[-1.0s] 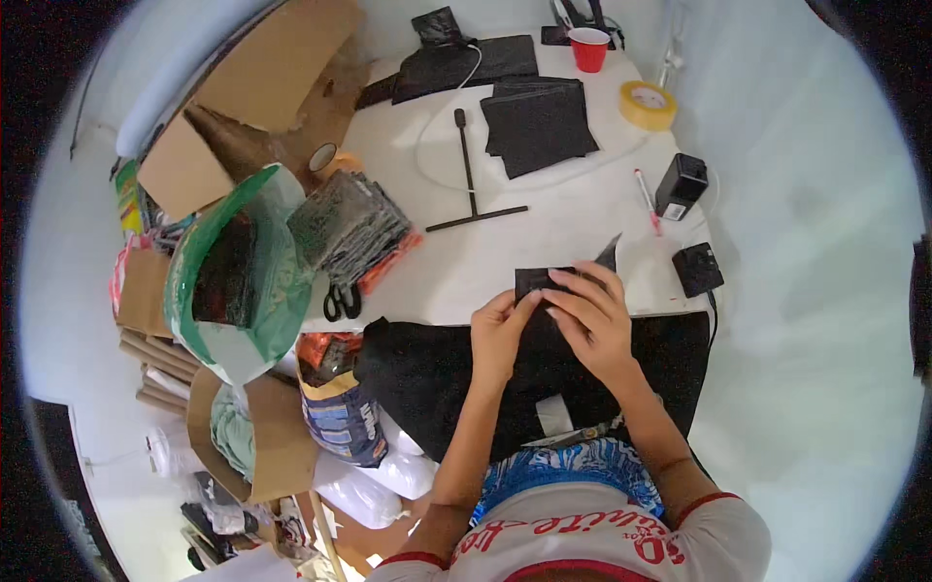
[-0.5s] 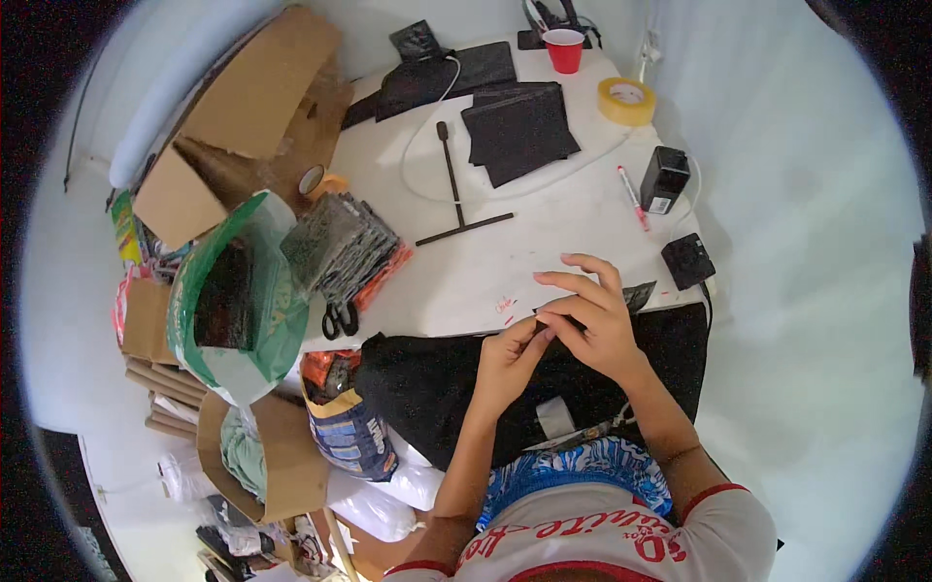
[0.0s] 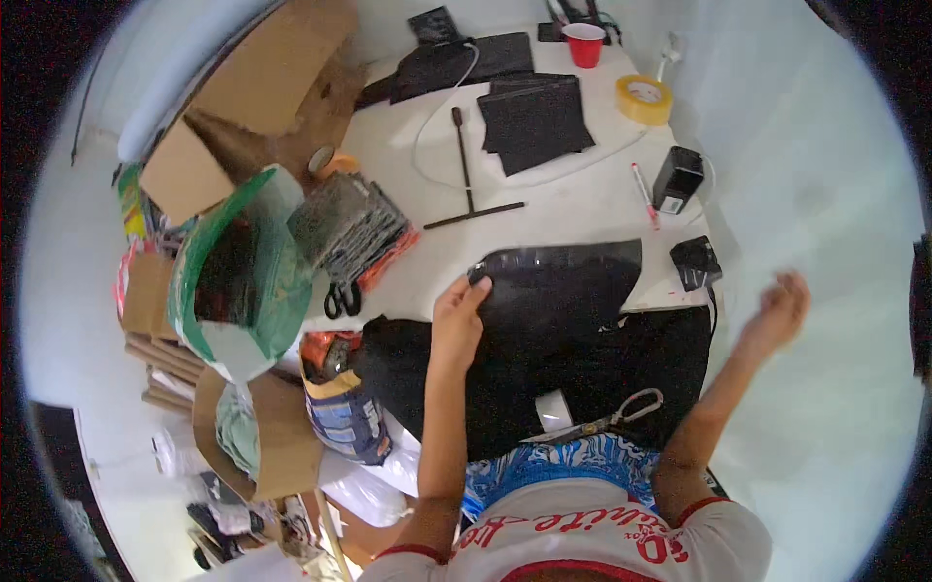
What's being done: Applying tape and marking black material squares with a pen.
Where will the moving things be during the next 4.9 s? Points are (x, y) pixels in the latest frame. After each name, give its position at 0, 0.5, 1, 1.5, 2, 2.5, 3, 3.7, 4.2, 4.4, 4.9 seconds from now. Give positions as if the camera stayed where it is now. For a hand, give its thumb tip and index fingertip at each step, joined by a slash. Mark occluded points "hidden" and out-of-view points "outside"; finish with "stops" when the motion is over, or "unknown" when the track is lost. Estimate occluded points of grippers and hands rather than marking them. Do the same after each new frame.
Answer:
black material square: (553, 300) (526, 281) (520, 272) (519, 275) (529, 274) (520, 271) (519, 266) (531, 274) (525, 272) (527, 273) (529, 280)
left hand: (487, 278)/(493, 272) (468, 250)/(465, 237) (466, 256)/(462, 239) (456, 248)/(453, 249) (457, 230)/(464, 232) (448, 229)/(458, 230) (447, 226)/(456, 221) (458, 236)/(464, 240) (453, 227)/(458, 230) (453, 233)/(458, 235) (462, 255)/(466, 251)
right hand: (789, 284)/(791, 271) (806, 317)/(812, 302) (581, 244)/(576, 223) (564, 225)/(567, 228) (577, 219)/(573, 212) (576, 211)/(572, 214) (576, 206)/(571, 210) (574, 210)/(569, 211) (574, 206)/(568, 206) (576, 209)/(569, 208) (580, 227)/(575, 224)

